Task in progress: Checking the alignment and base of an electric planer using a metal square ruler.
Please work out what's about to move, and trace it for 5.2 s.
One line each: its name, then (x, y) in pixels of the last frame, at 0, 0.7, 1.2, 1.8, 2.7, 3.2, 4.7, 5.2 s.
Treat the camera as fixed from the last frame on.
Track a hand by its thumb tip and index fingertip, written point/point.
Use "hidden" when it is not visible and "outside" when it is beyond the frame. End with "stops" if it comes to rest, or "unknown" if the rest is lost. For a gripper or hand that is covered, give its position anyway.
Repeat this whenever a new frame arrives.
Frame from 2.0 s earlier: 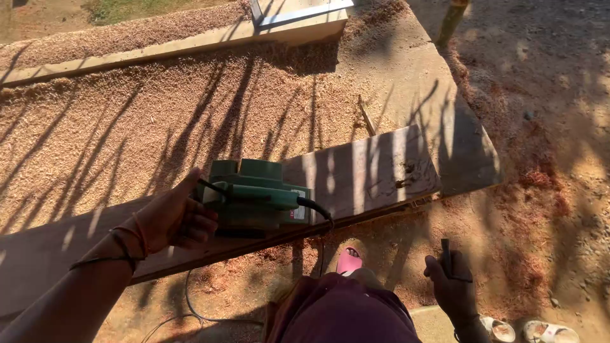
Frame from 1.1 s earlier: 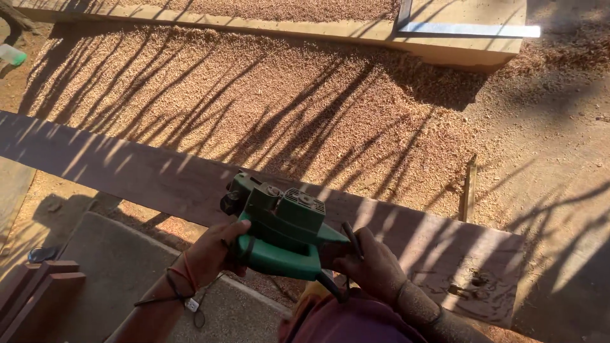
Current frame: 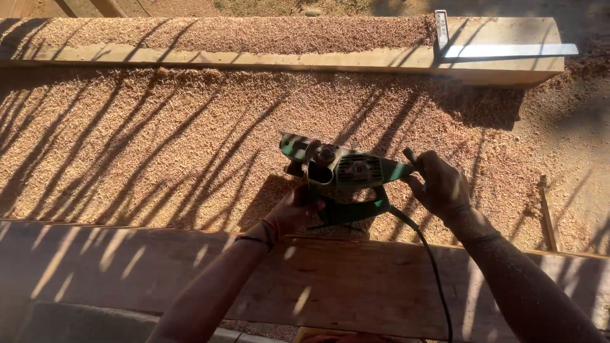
green electric planer: (341, 181) (337, 185) (332, 193) (317, 191) (330, 202) (329, 206) (335, 200) (338, 195)
metal T-handle socket wrench: (413, 159) (405, 179) (465, 321) (502, 189) (403, 198) (407, 209) (402, 193) (389, 175)
left hand: (321, 206)/(322, 196) (282, 194)/(273, 194) (289, 158)/(293, 156) (264, 173)/(263, 165) (282, 188)/(279, 160) (285, 194)/(281, 160) (313, 217)/(321, 179) (316, 205)/(312, 154)
right hand: (404, 174)/(420, 168) (397, 197)/(411, 185) (470, 325)/(493, 326) (481, 201)/(499, 208) (386, 200)/(394, 203) (384, 210)/(398, 214) (384, 198)/(394, 199) (376, 185)/(388, 185)

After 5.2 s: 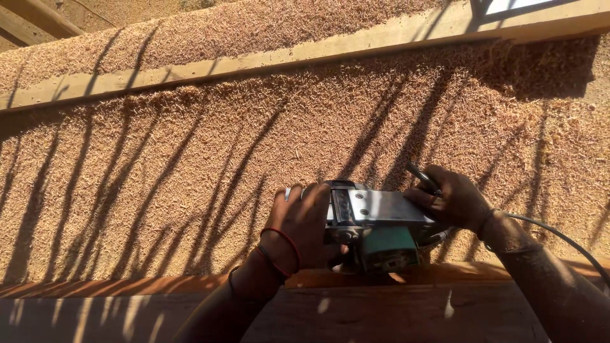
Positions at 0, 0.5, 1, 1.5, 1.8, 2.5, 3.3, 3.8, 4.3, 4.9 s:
metal T-handle socket wrench: (424, 179) (401, 179) (364, 167) (357, 174) (358, 175) (350, 168) (343, 182) (352, 178) (358, 182) (355, 177)
left hand: (344, 251)/(325, 185) (335, 240)/(320, 186) (322, 242)/(318, 191) (319, 235)/(318, 186) (328, 239)/(319, 186) (330, 243)/(326, 192) (323, 250)/(320, 198) (321, 245)/(318, 196) (327, 248)/(317, 201) (330, 248)/(329, 204)
right hand: (410, 195)/(424, 191) (401, 180)/(404, 184) (359, 155)/(365, 162) (349, 164)/(361, 167) (354, 172)/(357, 171) (343, 176)/(356, 175) (349, 195)/(347, 179) (357, 179)/(349, 174) (354, 187)/(362, 185) (354, 191)/(365, 192)

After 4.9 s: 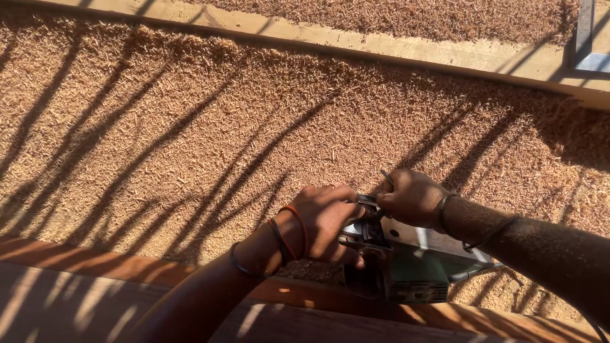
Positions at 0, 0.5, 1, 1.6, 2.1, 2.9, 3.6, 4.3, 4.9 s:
green electric planer: (396, 252) (400, 252) (396, 252) (396, 253) (382, 256) stops
metal T-handle socket wrench: (386, 189) (386, 184) (394, 189) (391, 189) (371, 194) (376, 201) (372, 198) (367, 192) (367, 230)
left hand: (353, 258)/(360, 210) (354, 256)/(361, 209) (354, 266)/(360, 213) (359, 264)/(361, 212) (335, 252)/(348, 210) (328, 258)/(352, 213) (333, 259)/(346, 219) (323, 248)/(344, 214) (323, 268)/(342, 213)
right hand: (381, 202)/(391, 207) (375, 194)/(393, 197) (377, 202)/(398, 213) (375, 202)/(395, 201) (366, 204)/(366, 186) (368, 215)/(383, 213) (363, 216)/(379, 213) (366, 210)/(369, 203) (380, 229)/(365, 226)

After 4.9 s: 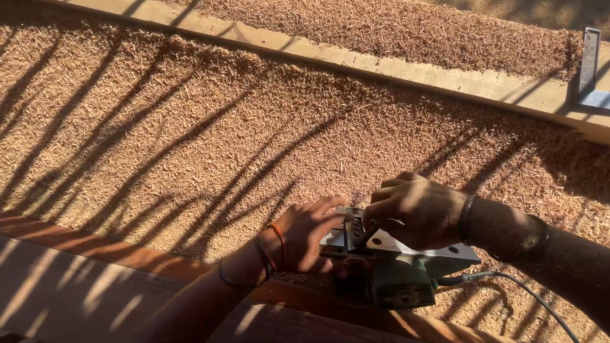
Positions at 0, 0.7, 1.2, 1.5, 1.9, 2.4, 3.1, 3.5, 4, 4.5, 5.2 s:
green electric planer: (383, 259) (389, 260) (372, 237) (365, 220) (378, 233) (386, 240) outside outside outside outside outside
metal T-handle socket wrench: (372, 231) (444, 201) (574, 270) (558, 262) (568, 294) stops
left hand: (327, 265)/(348, 214) (335, 258)/(350, 212) (304, 237)/(292, 197) (298, 225)/(309, 202) (334, 251)/(309, 192) (323, 238)/(333, 201) outside outside outside/(307, 326) outside/(306, 332) outside/(302, 332)
right hand: (384, 229)/(370, 226) (457, 207)/(449, 200) (581, 270)/(572, 265) (573, 277)/(591, 273) (518, 257)/(508, 240) (454, 243)/(440, 225) outside outside outside outside outside

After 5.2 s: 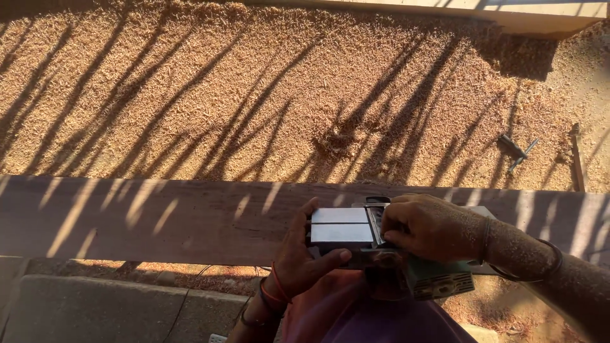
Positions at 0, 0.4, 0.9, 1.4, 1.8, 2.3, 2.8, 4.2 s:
metal T-handle socket wrench: (515, 150) (514, 150) (513, 151) (503, 117) (402, 216) (396, 219) (399, 223) (389, 192)
right hand: (388, 239)/(388, 232) (466, 144)/(471, 141) (508, 164)/(512, 168) (498, 120)/(502, 122) (400, 210)/(405, 212) (393, 211)/(401, 219) (409, 222)/(395, 219) (397, 188)/(383, 183)

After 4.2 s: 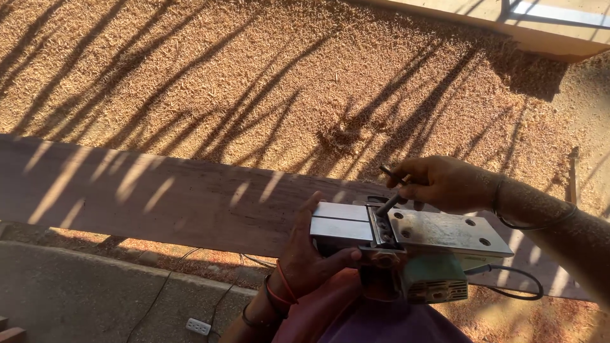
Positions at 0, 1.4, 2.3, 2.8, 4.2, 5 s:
metal T-handle socket wrench: (395, 194) (406, 207) (404, 221) (412, 207) (402, 191) (404, 202)
right hand: (401, 192)/(387, 185) (407, 199)/(406, 200) (409, 220)/(402, 217) (419, 207)/(411, 201) (401, 185)/(407, 196) (404, 197)/(404, 205)

